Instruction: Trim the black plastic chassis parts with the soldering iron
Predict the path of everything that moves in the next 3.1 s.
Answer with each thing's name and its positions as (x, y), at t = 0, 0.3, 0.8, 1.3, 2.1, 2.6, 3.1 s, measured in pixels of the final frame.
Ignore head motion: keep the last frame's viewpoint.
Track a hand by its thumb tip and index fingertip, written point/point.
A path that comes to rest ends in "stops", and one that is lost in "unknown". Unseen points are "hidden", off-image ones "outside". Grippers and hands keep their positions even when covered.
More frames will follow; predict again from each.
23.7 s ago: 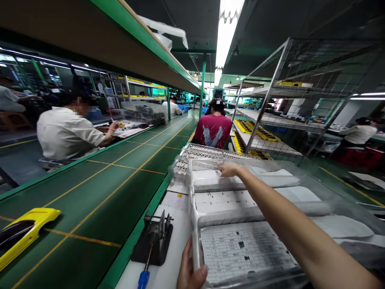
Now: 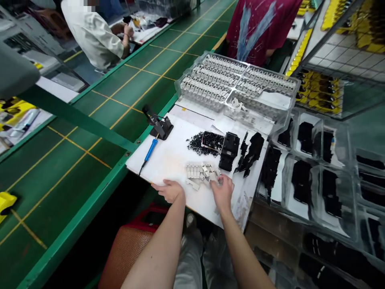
bunch of white plastic parts: (202, 174) (200, 177) (198, 182) (198, 176) (193, 149) (194, 124) (188, 123)
left hand: (169, 182)/(161, 186) (170, 180)/(160, 183) (188, 168)/(181, 163) unknown
right hand: (214, 182)/(217, 181) (211, 182)/(222, 172) (206, 176)/(216, 172) (203, 168)/(212, 167) (193, 136)/(196, 132) (192, 115)/(194, 112) (188, 116)/(191, 113)

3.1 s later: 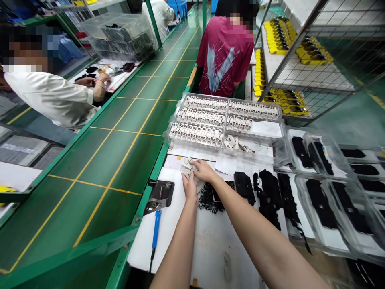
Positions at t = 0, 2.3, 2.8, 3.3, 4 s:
handful of white plastic parts: (233, 144) (236, 141) (223, 145) (204, 149) hidden
right hand: (191, 168)/(192, 162) (235, 145)/(239, 143) unknown

